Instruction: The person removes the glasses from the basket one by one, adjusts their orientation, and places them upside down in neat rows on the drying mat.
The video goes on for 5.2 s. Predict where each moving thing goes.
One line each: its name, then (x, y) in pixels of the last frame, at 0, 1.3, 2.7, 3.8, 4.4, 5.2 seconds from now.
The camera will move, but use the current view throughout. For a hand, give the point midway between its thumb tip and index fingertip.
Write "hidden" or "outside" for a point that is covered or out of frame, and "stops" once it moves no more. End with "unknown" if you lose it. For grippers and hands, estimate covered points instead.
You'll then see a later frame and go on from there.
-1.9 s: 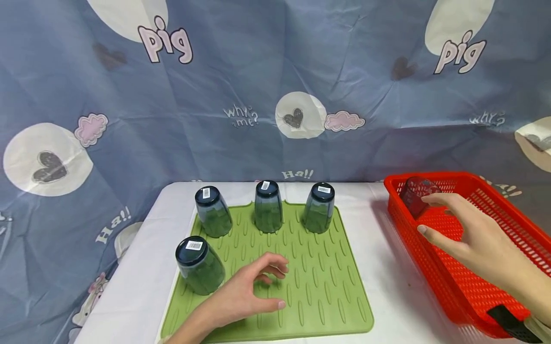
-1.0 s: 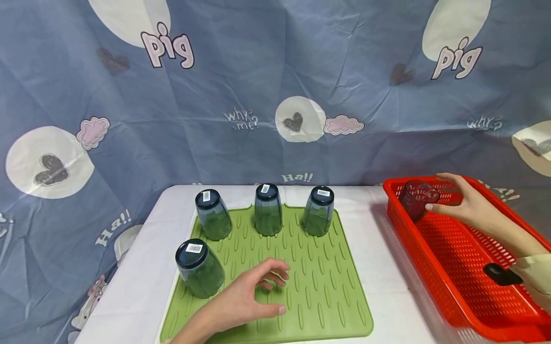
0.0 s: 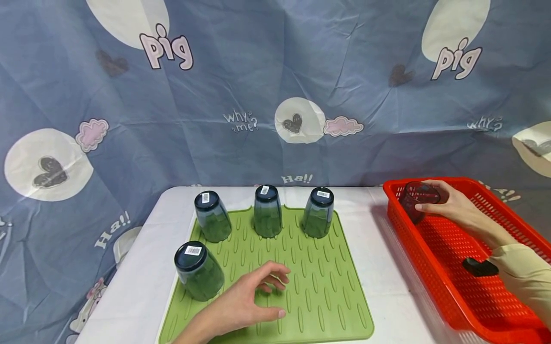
dark blue translucent glass: (421, 201) (433, 195) (448, 178) (437, 183) (417, 194) (385, 212)
right hand: (414, 196) (436, 184) (457, 172) (460, 178) (443, 188) (411, 208)

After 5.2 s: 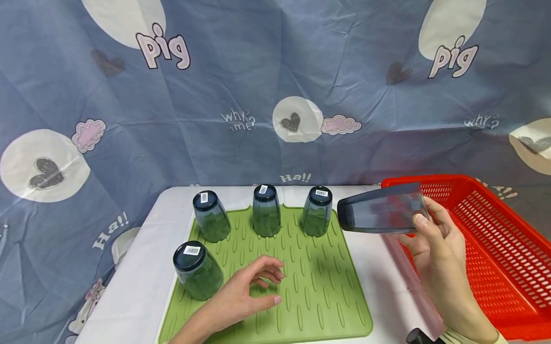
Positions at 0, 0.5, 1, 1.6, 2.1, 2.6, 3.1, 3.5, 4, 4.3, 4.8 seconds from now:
dark blue translucent glass: (383, 210) (376, 213) (371, 213) (349, 226) (335, 235) (319, 246) (308, 256) (302, 261) stops
left hand: (278, 282) (277, 280) (276, 277) (274, 267) stops
right hand: (409, 206) (401, 208) (394, 208) (374, 220) (358, 229) (342, 239) (330, 250) (325, 254) stops

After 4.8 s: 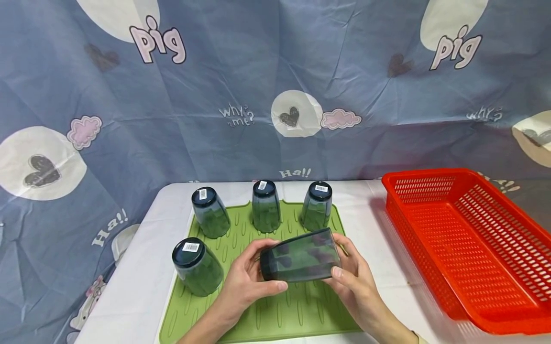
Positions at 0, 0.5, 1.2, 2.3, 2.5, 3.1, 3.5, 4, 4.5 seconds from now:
dark blue translucent glass: (300, 258) (298, 256) (286, 247) (274, 248) (272, 247) (266, 245) (265, 252) (266, 256) (265, 257)
left hand: (276, 262) (273, 260) (258, 247) (246, 239) (245, 238) (246, 239) (255, 242) (261, 245) (260, 245)
right hand: (323, 252) (322, 251) (342, 232) (352, 224) (356, 222) (355, 223) stops

